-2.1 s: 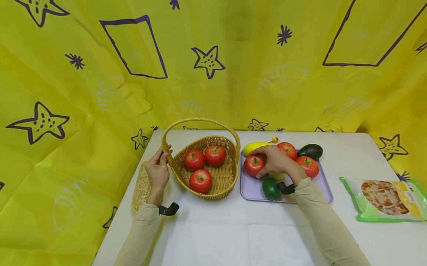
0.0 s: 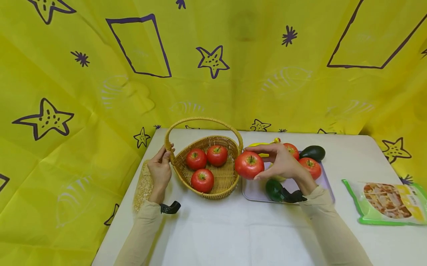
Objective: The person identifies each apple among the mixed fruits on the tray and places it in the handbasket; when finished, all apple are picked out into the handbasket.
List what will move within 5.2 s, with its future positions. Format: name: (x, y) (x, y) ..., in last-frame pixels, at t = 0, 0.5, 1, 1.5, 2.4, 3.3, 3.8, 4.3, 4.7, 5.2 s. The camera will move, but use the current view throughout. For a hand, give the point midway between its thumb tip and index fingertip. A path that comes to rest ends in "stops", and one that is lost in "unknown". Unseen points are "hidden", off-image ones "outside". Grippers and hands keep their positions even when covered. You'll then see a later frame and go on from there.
red apple: (249, 165) (234, 172) (227, 172) (223, 175) stops
right hand: (254, 165) (239, 171) (231, 171) (225, 174) (224, 174) (222, 178) (222, 176) (223, 175) (234, 170) (275, 155)

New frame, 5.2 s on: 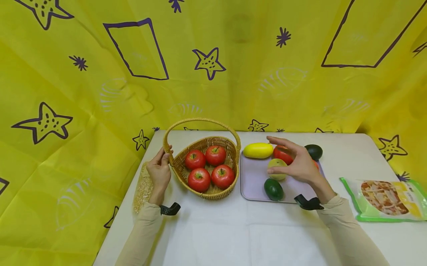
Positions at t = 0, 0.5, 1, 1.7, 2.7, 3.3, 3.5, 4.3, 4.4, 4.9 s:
red apple: (316, 166) (316, 166) (306, 169) (305, 172) (293, 163) (265, 162) (258, 162) (225, 165) (222, 165) (204, 163)
right hand: (272, 155) (302, 157) (309, 165) (308, 171) (300, 163) (273, 162) (266, 163) (234, 164) (231, 164) (210, 163)

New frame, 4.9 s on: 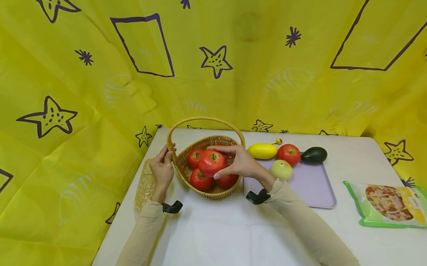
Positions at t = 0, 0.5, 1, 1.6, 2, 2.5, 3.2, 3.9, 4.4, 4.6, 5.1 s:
red apple: (212, 163) (200, 159) (196, 160) (193, 159) (190, 159) (187, 161) stops
right hand: (214, 162) (202, 159) (197, 160) (194, 158) (190, 158) (186, 160) (185, 160) (190, 159) (203, 158) (209, 161) (231, 166)

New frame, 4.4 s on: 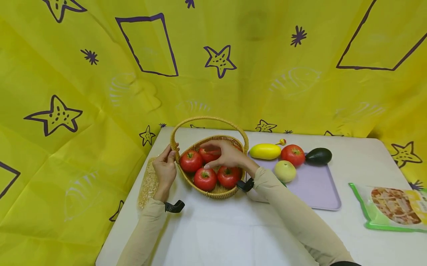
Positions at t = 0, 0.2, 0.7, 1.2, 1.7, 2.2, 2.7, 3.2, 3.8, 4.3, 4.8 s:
red apple: (293, 155) (293, 155) (293, 155) (293, 155) (293, 155) (293, 155) (293, 156) (293, 155) (296, 150) (292, 148) (282, 151)
right hand: (206, 158) (212, 160) (234, 166) (278, 144) (294, 145) (296, 151) (295, 154) (294, 154) (298, 148) (297, 144) (287, 149)

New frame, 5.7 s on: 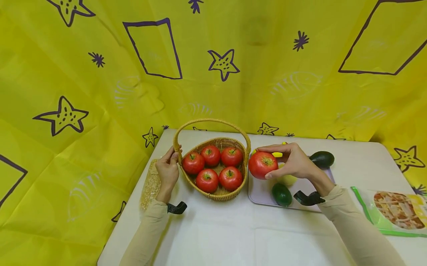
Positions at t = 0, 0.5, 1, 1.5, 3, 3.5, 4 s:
red apple: (263, 166) (254, 168) (243, 171) (229, 171) (217, 160) stops
right hand: (266, 163) (256, 166) (243, 170) (229, 167) (215, 157) stops

